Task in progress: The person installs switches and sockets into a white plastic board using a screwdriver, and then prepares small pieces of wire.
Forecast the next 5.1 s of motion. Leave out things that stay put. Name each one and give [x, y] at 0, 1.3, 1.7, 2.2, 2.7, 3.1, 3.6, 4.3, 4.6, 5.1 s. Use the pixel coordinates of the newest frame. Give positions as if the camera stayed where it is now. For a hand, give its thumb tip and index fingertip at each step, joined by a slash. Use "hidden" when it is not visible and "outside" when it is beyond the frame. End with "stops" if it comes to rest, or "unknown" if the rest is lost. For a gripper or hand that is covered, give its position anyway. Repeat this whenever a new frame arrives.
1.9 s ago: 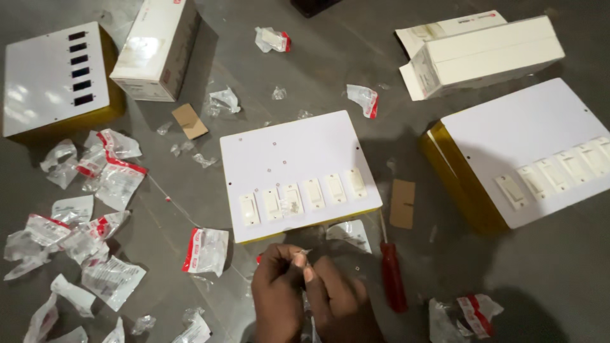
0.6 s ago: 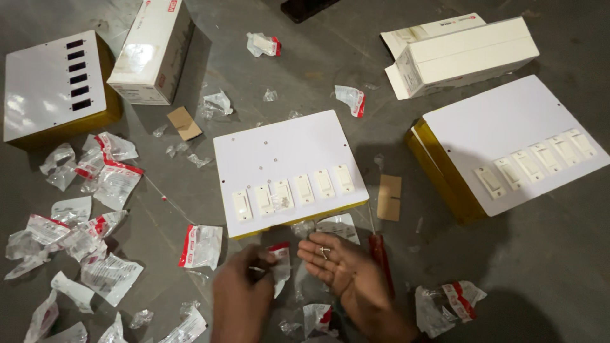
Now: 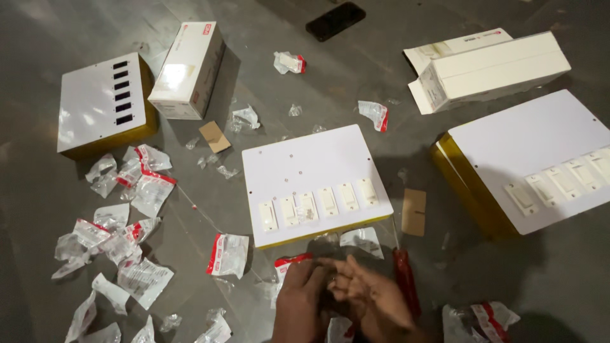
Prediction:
left hand: [325, 296]/[332, 270] [330, 284]/[323, 278] [325, 286]/[317, 284] [323, 285]/[319, 289] [325, 287]/[322, 287] stops
right hand: [355, 259]/[320, 265] [333, 280]/[334, 283] [331, 282]/[333, 282] [329, 279]/[326, 278] [329, 277]/[330, 279] [330, 279]/[329, 277] [330, 281]/[331, 276] [332, 285]/[334, 281] stops

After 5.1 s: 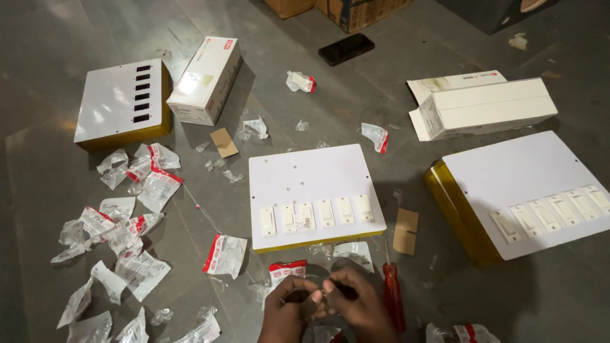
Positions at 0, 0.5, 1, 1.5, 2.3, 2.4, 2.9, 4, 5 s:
small metal screw: [321, 291] [320, 290] [322, 286] [320, 268] [318, 239] [314, 237] [283, 215] hidden hidden
left hand: [318, 293]/[317, 289] [314, 293]/[312, 289] [297, 287]/[302, 290] [311, 286]/[307, 295] [292, 258]/[285, 254] [285, 253]/[279, 247] [288, 240]/[271, 240] stops
right hand: [327, 288]/[327, 288] [325, 293]/[327, 288] [323, 294]/[327, 287] [317, 294]/[318, 291] [323, 244]/[325, 243] [308, 226]/[311, 226] [284, 212]/[283, 206] [280, 234]/[291, 203] [278, 232]/[297, 202]

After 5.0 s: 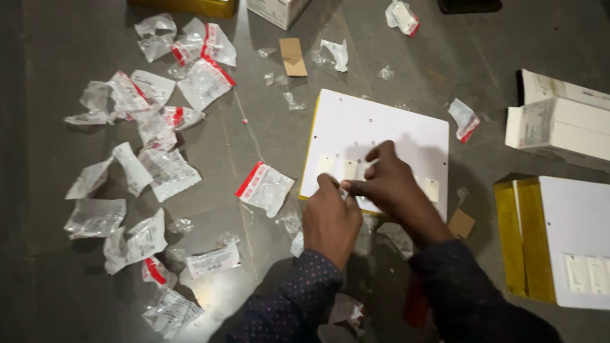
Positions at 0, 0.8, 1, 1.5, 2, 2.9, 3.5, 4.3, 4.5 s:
red-handled screwdriver: [417, 291] [417, 291] [417, 291] [417, 291] [417, 291] [417, 291] [409, 244] [387, 250] [381, 250]
small clear screw packet: [367, 187] [367, 187] [367, 187] [367, 187] hidden hidden hidden [354, 181] [352, 182]
left hand: [349, 196]/[333, 187] [354, 208]/[349, 214] [320, 206]/[343, 216] [343, 227]/[340, 228] [376, 158]/[377, 152] [361, 201]/[359, 191] [358, 185]/[349, 182] [350, 174]/[351, 172] [357, 181]/[359, 180]
right hand: [342, 185]/[369, 160] [341, 193]/[363, 159] [377, 206]/[392, 196] [377, 253]/[383, 246] [366, 250]/[369, 247] [408, 268]/[414, 275] [391, 254]/[395, 248] [383, 260]/[384, 247] [380, 259]/[373, 249]

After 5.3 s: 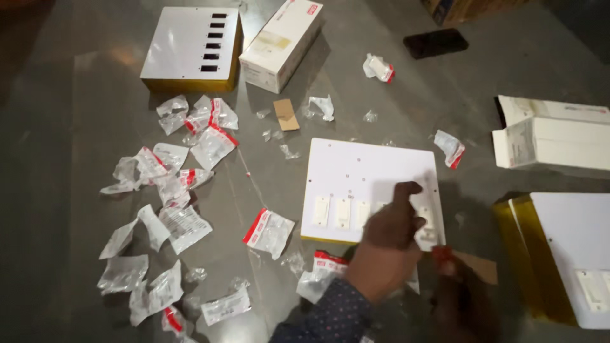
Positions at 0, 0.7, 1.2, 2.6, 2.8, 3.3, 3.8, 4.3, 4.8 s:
red-handled screwdriver: [443, 257] [461, 263] [450, 266] stops
small clear screw packet: [368, 241] [391, 273] [385, 279] [371, 270] [371, 271] [377, 266] [386, 251] [388, 255] [383, 253]
left hand: [416, 221]/[418, 189] [389, 277]/[384, 272] [384, 283]/[380, 279] [367, 279]/[361, 260] [368, 282]/[366, 259] [372, 274]/[366, 244] [381, 265]/[375, 240] [381, 260]/[375, 243] [381, 264]/[377, 248]
right hand: [442, 258]/[440, 255] [451, 265]/[451, 267] [394, 265]/[383, 272] [372, 280]/[368, 278] [374, 281]/[368, 275] [378, 273]/[372, 268] [387, 263]/[380, 259] [386, 265]/[383, 262] [383, 268]/[377, 260]

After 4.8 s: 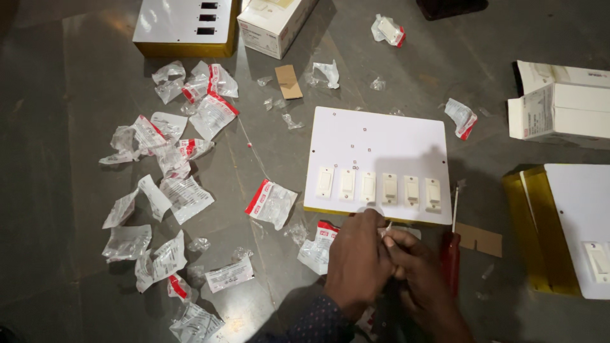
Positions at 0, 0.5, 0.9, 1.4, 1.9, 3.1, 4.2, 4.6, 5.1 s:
small clear screw packet: [386, 230] [388, 232] [377, 232] [379, 227] [384, 236] [352, 206] hidden hidden [410, 213]
left hand: [384, 241]/[381, 225] [378, 240]/[379, 230] [380, 237]/[374, 226] [373, 243]/[378, 224] [384, 240]/[379, 233] [347, 218]/[346, 207] outside outside [415, 217]/[430, 206]
right hand: [385, 245]/[380, 236] [390, 238]/[385, 238] [381, 242]/[375, 237] [386, 242]/[381, 237] [392, 239]/[387, 234] [523, 228]/[509, 213] [542, 274]/[556, 262] [539, 265]/[557, 248] [424, 226]/[425, 210]

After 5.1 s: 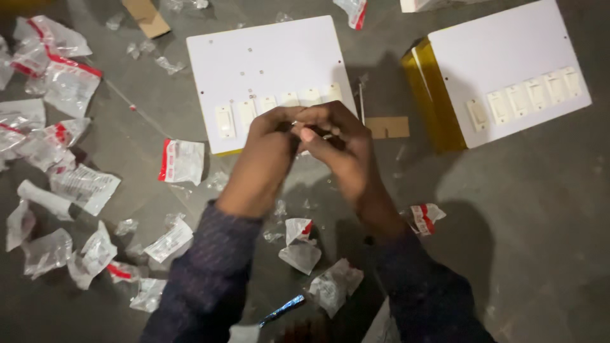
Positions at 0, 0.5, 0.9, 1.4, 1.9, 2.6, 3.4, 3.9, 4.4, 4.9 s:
left hand: [304, 128]/[319, 111] [300, 126]/[297, 116] [290, 122]/[290, 110] [298, 126]/[297, 118] [294, 123]/[283, 119] [290, 127]/[280, 119] [287, 129]/[289, 122] [288, 134]/[293, 124] [287, 133]/[290, 126] [292, 136]/[297, 133]
right hand: [312, 137]/[311, 119] [303, 125]/[309, 116] [308, 123]/[306, 115] [312, 125]/[310, 111] [310, 124]/[305, 121] [308, 129]/[306, 124] [298, 131]/[307, 118] [299, 131]/[304, 127] [314, 137]/[319, 130] [299, 137]/[301, 130]

